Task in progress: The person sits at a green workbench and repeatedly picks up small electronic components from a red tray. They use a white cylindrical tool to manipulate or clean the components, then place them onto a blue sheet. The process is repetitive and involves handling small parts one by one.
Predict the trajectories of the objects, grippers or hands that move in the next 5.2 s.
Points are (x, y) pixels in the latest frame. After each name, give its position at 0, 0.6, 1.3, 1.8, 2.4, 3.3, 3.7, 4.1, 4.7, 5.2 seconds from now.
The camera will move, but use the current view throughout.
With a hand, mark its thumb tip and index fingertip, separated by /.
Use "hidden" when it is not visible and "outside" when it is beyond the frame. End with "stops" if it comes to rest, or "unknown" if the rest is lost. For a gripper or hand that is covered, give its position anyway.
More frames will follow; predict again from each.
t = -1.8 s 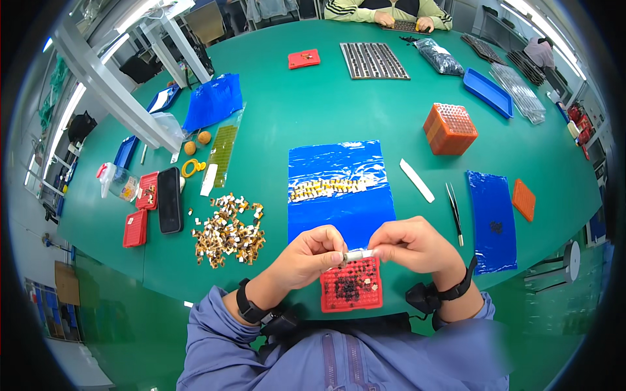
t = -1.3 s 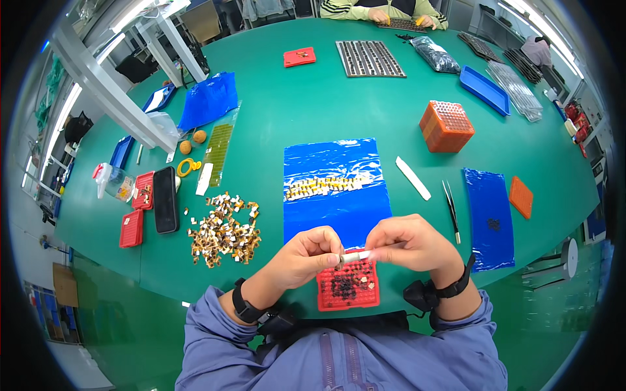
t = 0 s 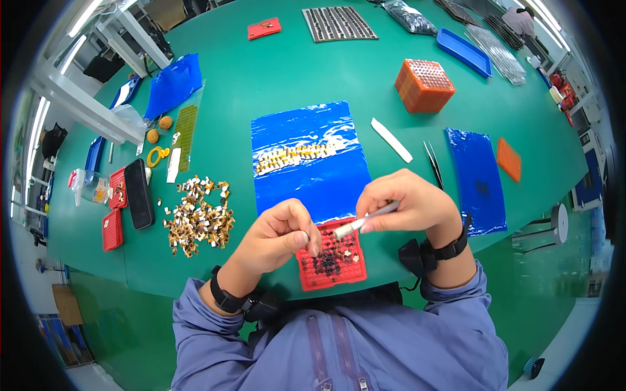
white cylindrical tool: (360, 223) (354, 219) (352, 217) (343, 217) (339, 217) (348, 209) stops
small gold flex-cable component: (308, 239) (269, 242) (277, 210) (283, 191) (299, 157) hidden hidden hidden hidden hidden
left hand: (303, 236)/(301, 233) (258, 231)/(266, 233) (267, 236)/(272, 235) (279, 188)/(278, 186) (295, 161)/(292, 156) (188, 233)/(116, 207) unknown
right hand: (364, 231)/(365, 219) (359, 226)/(362, 215) (358, 226)/(360, 215) (351, 224)/(353, 213) (344, 223)/(349, 212) (354, 215)/(357, 205) stops

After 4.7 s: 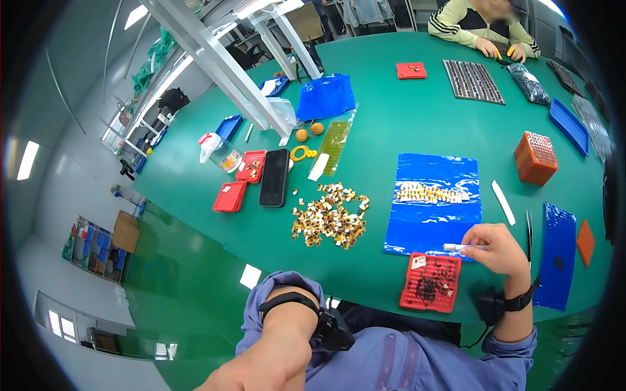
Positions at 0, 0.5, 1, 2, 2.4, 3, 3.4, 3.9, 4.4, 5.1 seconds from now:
white cylindrical tool: (462, 247) (462, 247) (459, 245) (452, 247) (454, 247) (454, 253) (452, 261) (449, 258) (456, 259) (456, 267)
small gold flex-cable component: hidden hidden hidden (415, 235) (436, 248) (435, 257) (435, 263) (432, 259) (434, 265) (433, 273)
left hand: outside outside (362, 205)/(356, 197) (411, 233)/(418, 226) (431, 241)/(429, 238) (431, 247)/(429, 245) (432, 256)/(429, 253) (430, 249)/(425, 249) (431, 255)/(428, 255) (431, 266)/(429, 264)
right hand: (464, 253)/(468, 247) (464, 252)/(468, 246) (462, 250)/(467, 245) (460, 249)/(457, 247) (461, 246)/(456, 247) (459, 258)/(460, 254) (458, 267)/(459, 263) (454, 266)/(457, 263) (462, 259)/(463, 261) (462, 268)/(462, 265)

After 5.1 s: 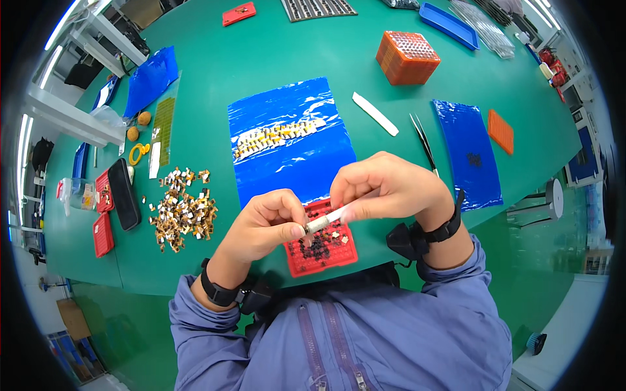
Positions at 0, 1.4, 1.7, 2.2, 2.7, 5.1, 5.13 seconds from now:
white cylindrical tool: (334, 216) (330, 169) (329, 168) (325, 139) (323, 130) (325, 188) (325, 188)
small gold flex-cable component: (307, 235) (318, 236) (318, 234) (282, 177) (286, 135) hidden hidden
left hand: (300, 228)/(298, 225) (309, 245)/(312, 239) (310, 241)/(314, 237) (277, 176)/(273, 172) (282, 138)/(276, 132) (289, 193)/(295, 190) (289, 193)/(295, 190)
right hand: (343, 215)/(342, 210) (338, 174)/(341, 167) (336, 174)/(342, 166) (332, 143)/(335, 143) (330, 134)/(334, 135) (332, 186)/(327, 188) (332, 186)/(327, 189)

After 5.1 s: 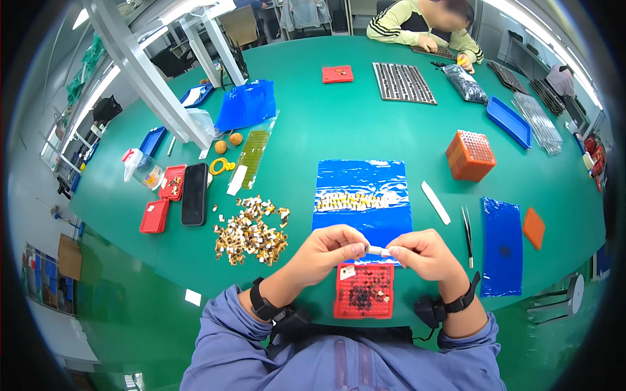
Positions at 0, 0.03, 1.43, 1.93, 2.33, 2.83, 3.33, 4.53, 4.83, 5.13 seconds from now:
white cylindrical tool: (384, 252) (384, 252) (387, 264) (380, 266) (379, 267) (383, 273) (384, 276) (391, 247) stops
small gold flex-cable component: (365, 250) (364, 250) (368, 267) (360, 266) (358, 270) (360, 277) (361, 282) (369, 299) (367, 301) (364, 302)
left hand: (359, 248)/(363, 247) (358, 248)/(363, 248) (362, 262)/(361, 262) (356, 260)/(352, 258) (354, 265)/(351, 261) (357, 274)/(352, 269) (358, 280)/(354, 274) (363, 305)/(366, 297) (362, 304)/(364, 298) (362, 306)/(359, 298)
right hand: (391, 251)/(385, 252) (391, 252)/(385, 253) (391, 272)/(390, 266) (387, 264)/(388, 270) (386, 272)/(388, 268) (392, 274)/(392, 271) (393, 278)/(392, 274) (395, 252)/(399, 248) stops

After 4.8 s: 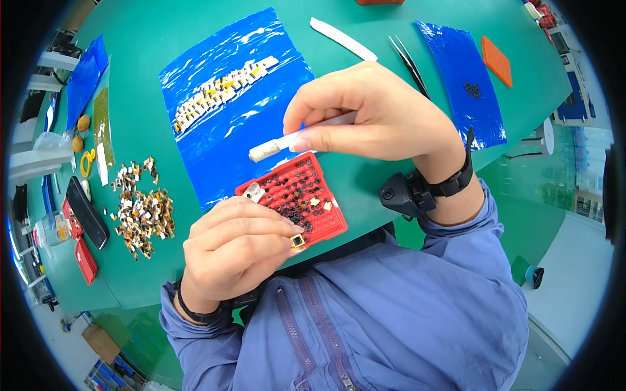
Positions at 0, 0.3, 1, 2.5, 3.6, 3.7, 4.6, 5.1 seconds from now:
white cylindrical tool: (288, 141) (288, 138) (287, 142) (280, 67) (283, 60) (284, 61) (294, 64) (278, 118)
small gold flex-cable component: (297, 240) (292, 249) (294, 259) (220, 141) hidden hidden hidden hidden
left hand: (294, 246)/(287, 244) (293, 252)/(278, 251) (298, 260)/(282, 262) (214, 145)/(211, 142) (191, 85)/(183, 77) (159, 105)/(150, 100) (164, 185)/(157, 183) (181, 193)/(181, 179)
right hand: (298, 149)/(304, 132) (300, 146)/(301, 132) (299, 147)/(300, 133) (285, 70)/(290, 69) (291, 61)/(295, 57) (294, 62)/(298, 59) (301, 65)/(303, 64) (285, 129)/(284, 121)

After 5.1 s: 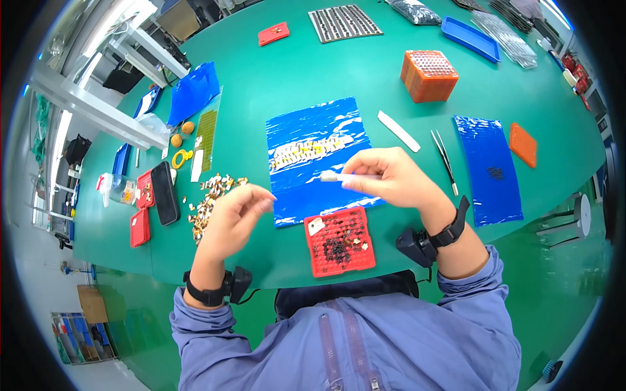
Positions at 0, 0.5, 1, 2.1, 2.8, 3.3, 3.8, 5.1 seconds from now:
white cylindrical tool: (344, 177) (335, 202) (343, 211) (345, 213) (349, 214) (351, 220) (361, 201) (352, 176)
small gold flex-cable component: (274, 200) (311, 209) (323, 219) (319, 221) (321, 226) (325, 234) (331, 246) (336, 253)
left hand: (266, 206)/(269, 198) (301, 197)/(307, 200) (316, 214)/(315, 213) (313, 217)/(310, 215) (316, 225)/(312, 221) (321, 234)/(317, 229) (326, 244)/(323, 238) (331, 260)/(328, 251)
right hand: (348, 184)/(348, 180) (343, 206)/(340, 204) (349, 212)/(345, 208) (352, 213)/(350, 209) (354, 210)/(353, 210) (356, 217)/(355, 212) (366, 206)/(367, 199) (359, 180)/(357, 177)

